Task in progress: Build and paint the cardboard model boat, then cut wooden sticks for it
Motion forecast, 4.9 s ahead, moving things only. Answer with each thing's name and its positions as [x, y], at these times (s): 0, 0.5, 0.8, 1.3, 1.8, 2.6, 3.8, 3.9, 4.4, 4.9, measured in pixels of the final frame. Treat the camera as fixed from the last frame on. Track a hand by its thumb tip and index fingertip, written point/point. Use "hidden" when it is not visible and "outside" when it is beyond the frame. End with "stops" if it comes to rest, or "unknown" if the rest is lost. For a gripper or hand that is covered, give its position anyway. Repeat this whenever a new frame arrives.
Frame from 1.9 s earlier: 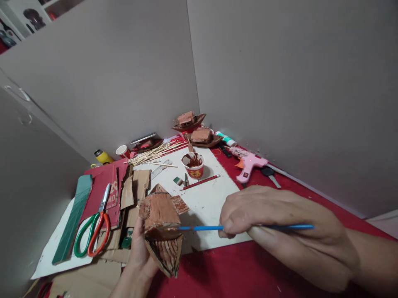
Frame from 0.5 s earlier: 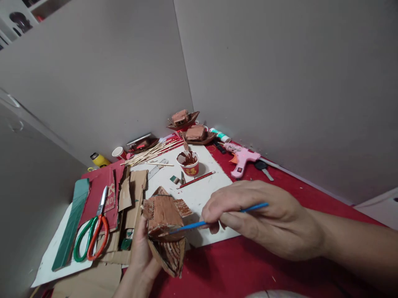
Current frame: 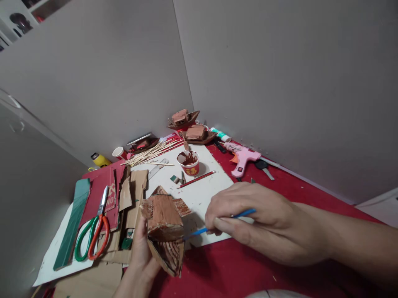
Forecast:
thin blue paintbrush: [210, 228] [216, 210] [219, 143] [198, 151] [198, 152] [205, 148] [201, 195] [200, 195] [203, 198] [201, 211]
right hand: [219, 222]/[212, 233] [224, 197]/[218, 211] [222, 137]/[220, 144] [188, 152]/[189, 157] [189, 154]/[189, 158] [205, 144]/[206, 150] [211, 178]/[209, 188] [211, 180]/[208, 190] [210, 187]/[209, 198] [209, 204]/[204, 214]

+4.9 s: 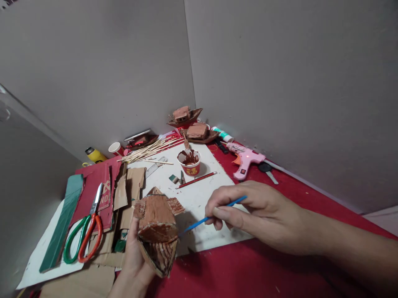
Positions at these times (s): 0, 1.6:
thin blue paintbrush: [205, 219] [218, 214]
right hand: [214, 212]/[208, 222] [234, 210]/[218, 214]

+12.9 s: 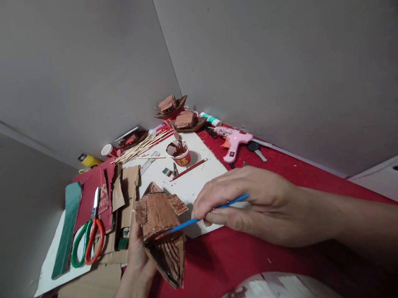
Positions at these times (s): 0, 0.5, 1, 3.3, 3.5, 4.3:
brown cardboard model boat: hidden hidden [156, 229] hidden [162, 228] [166, 226]
thin blue paintbrush: [199, 218] [202, 221] [212, 205] [211, 210] [203, 217] [203, 214]
right hand: [208, 215]/[198, 220] [209, 216]/[201, 225] [214, 198]/[211, 207] [216, 205]/[208, 212] [215, 211]/[203, 219] [214, 210]/[203, 215]

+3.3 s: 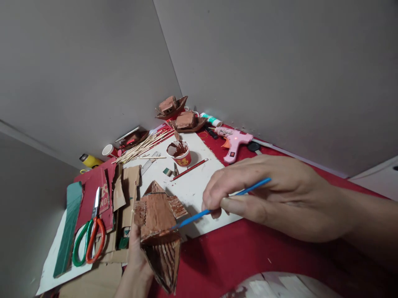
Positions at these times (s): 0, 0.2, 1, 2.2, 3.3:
thin blue paintbrush: [213, 209] [205, 216] [205, 213] [212, 209] [205, 216]
right hand: [218, 203]/[210, 210] [217, 210]/[205, 217] [216, 209]/[205, 214] [221, 205]/[210, 211] [213, 211]/[202, 217]

